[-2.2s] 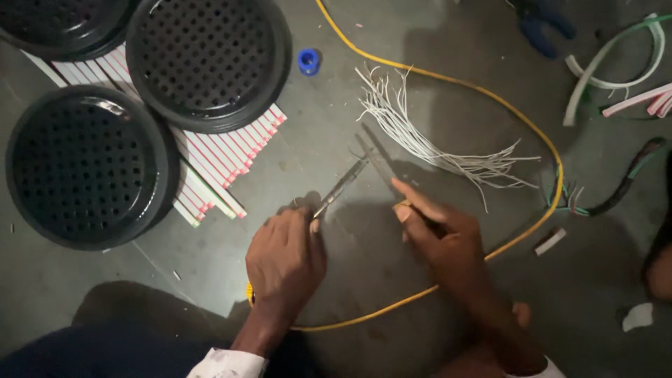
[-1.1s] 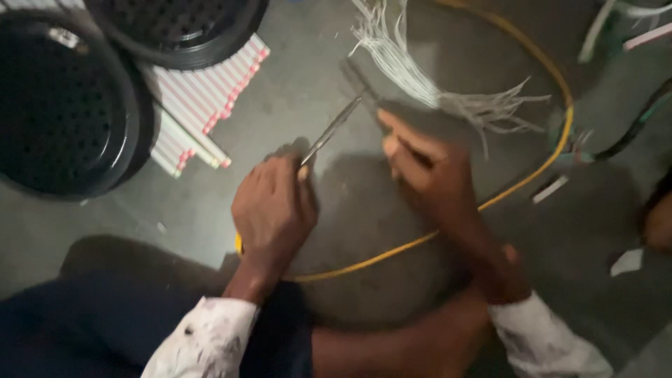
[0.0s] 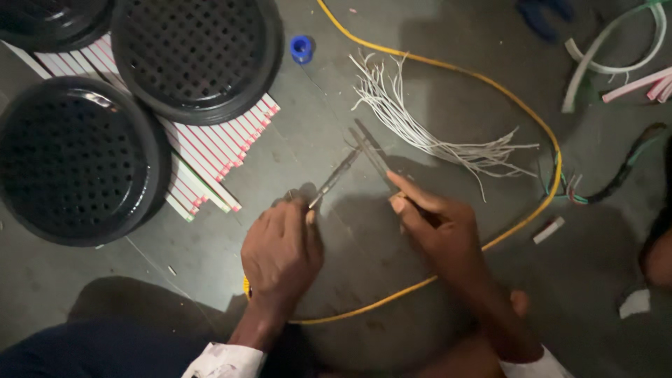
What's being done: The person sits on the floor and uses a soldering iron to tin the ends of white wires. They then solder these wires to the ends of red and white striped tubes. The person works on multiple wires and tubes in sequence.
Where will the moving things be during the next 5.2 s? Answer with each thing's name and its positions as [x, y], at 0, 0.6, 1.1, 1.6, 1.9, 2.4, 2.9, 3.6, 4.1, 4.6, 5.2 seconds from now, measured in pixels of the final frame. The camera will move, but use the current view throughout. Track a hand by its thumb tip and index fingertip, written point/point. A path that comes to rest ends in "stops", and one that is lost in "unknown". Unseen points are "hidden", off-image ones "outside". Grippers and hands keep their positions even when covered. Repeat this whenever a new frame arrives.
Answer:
metal file with yellow handle: [392, 181] [381, 177] [375, 163] [389, 171] [386, 176] [377, 160] [383, 183] [387, 180] [389, 169] [381, 173] [384, 198]
right hand: [393, 197]/[388, 164] [389, 195]/[383, 164] [385, 190]/[378, 161] [403, 200]/[397, 172] [395, 201]/[390, 170] [388, 196]/[384, 166] [390, 197]/[388, 165] [393, 200]/[389, 170] [399, 200]/[397, 168] [391, 197]/[385, 171] [397, 219]/[394, 188]

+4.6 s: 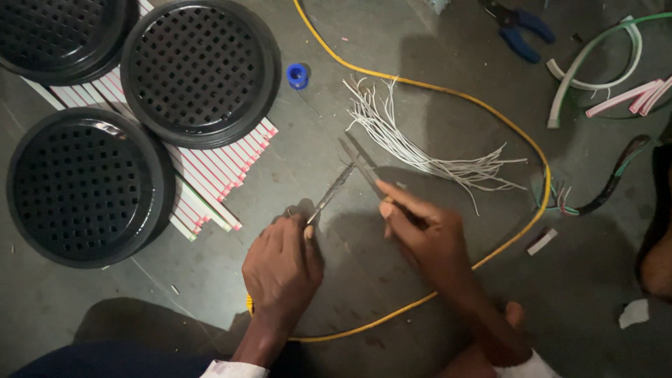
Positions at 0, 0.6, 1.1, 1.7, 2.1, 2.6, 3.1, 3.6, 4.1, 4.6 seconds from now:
yellow soldering iron: [303, 229] [297, 227] [289, 213] [224, 214] [205, 227] [514, 202] [474, 201] [488, 202] [494, 202] [547, 186]
metal file with yellow handle: [379, 190] [383, 214] [497, 151] [527, 136] stops
left hand: [306, 227]/[301, 220] [303, 225]/[298, 217] [292, 214]/[289, 207] [214, 212]/[222, 198] [179, 238]/[203, 208] [359, 268]/[359, 244] [354, 213]/[348, 180] [361, 205]/[358, 174] [361, 206]/[358, 176] [358, 198]/[359, 167]
right hand: [387, 214]/[381, 188] [394, 234]/[390, 204] [502, 163]/[506, 139] [283, 320]/[258, 324] [296, 254]/[250, 230] [579, 171]/[555, 183] [520, 151]/[500, 184] [527, 153]/[506, 185] [528, 155]/[509, 186] [662, 169]/[608, 178]

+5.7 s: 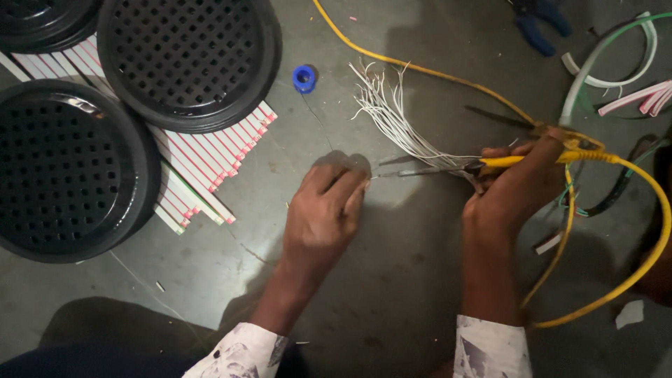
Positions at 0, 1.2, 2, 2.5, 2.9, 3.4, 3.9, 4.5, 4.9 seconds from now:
yellow soldering iron: [483, 164] [482, 164] [479, 161] [477, 160] [511, 165] [562, 169] [560, 169] [657, 197] outside
single white wire: hidden hidden hidden hidden hidden hidden hidden [486, 98] [214, 276]
left hand: [360, 184]/[361, 172] [360, 184]/[359, 176] [358, 183]/[357, 174] [358, 183]/[357, 174] [359, 188]/[356, 172] [354, 131]/[342, 132] [381, 111]/[363, 95] [487, 95]/[466, 107] [232, 280]/[230, 258]
right hand: [558, 133]/[524, 152] [555, 133]/[524, 148] [551, 130]/[518, 147] [548, 128]/[515, 144] [589, 142]/[556, 145] [655, 156]/[609, 163] [656, 156]/[609, 158] outside outside

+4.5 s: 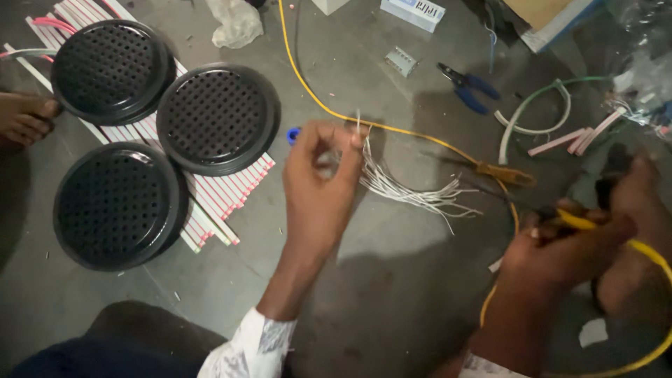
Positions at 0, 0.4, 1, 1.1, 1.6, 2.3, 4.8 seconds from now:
yellow soldering iron: [559, 216] [579, 213] [313, 196] [285, 174] [259, 188] [271, 185] [310, 177]
single white wire: [358, 142] [202, 238] [191, 290] [182, 281] [177, 268] [173, 267] [176, 256]
left hand: [356, 140]/[350, 147] [210, 239]/[213, 231] [192, 287]/[198, 289] [184, 280]/[189, 281] [179, 267]/[189, 271] [175, 266]/[181, 267] [179, 256]/[176, 258]
right hand: [635, 227]/[594, 221] [567, 225]/[572, 214] [338, 186]/[333, 190] [307, 175]/[304, 181] [270, 173]/[275, 180] [287, 182]/[282, 184] [316, 175]/[318, 171]

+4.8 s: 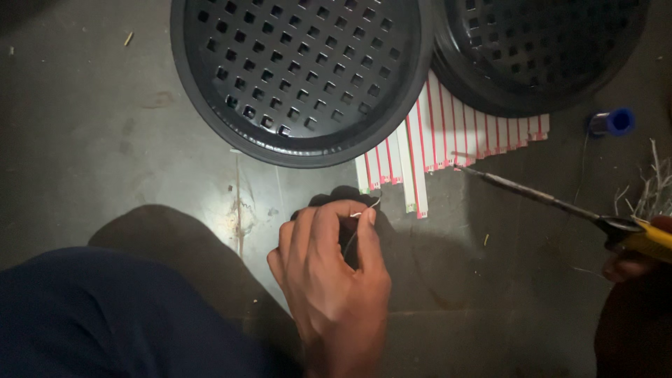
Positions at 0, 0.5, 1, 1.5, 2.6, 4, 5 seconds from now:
yellow soldering iron: [635, 234] outside outside outside outside [613, 238] [559, 218]
single white wire: [360, 215] [359, 214] [362, 216] [366, 217] [355, 220] [369, 226] [362, 244]
left hand: [368, 220]/[360, 218] [368, 221]/[359, 220] [372, 222]/[362, 214] [375, 225]/[366, 214] [368, 224]/[361, 218] [381, 230]/[371, 221] [369, 241]/[361, 239]
right hand: outside/[670, 241] outside outside outside outside outside outside/[632, 228]

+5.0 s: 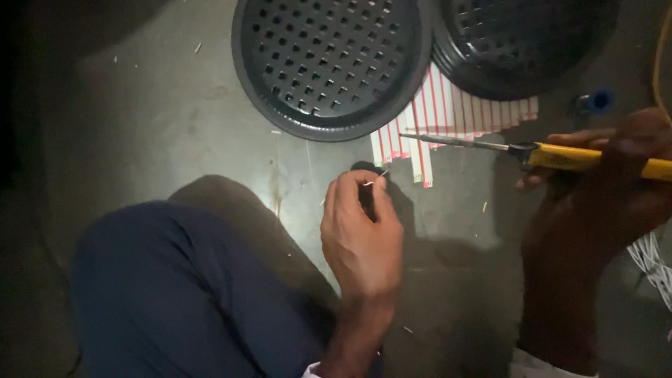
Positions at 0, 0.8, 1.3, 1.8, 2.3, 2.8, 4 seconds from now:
yellow soldering iron: [533, 155] [531, 163] [539, 165] [546, 165] [561, 167] [570, 172] [594, 172]
single white wire: [373, 184] [372, 173] [374, 172] [375, 171] [384, 189] [390, 198] [413, 212]
left hand: [378, 181]/[372, 180] [376, 172]/[371, 170] [378, 169]/[373, 168] [378, 171]/[373, 170] [392, 186]/[387, 181] [403, 192]/[404, 195] [428, 197]/[411, 182]
right hand: [619, 152]/[593, 158] [606, 160]/[579, 166] [622, 159]/[579, 168] [628, 158]/[584, 166] [622, 164]/[610, 162] [659, 173]/[626, 178] [640, 165]/[632, 167]

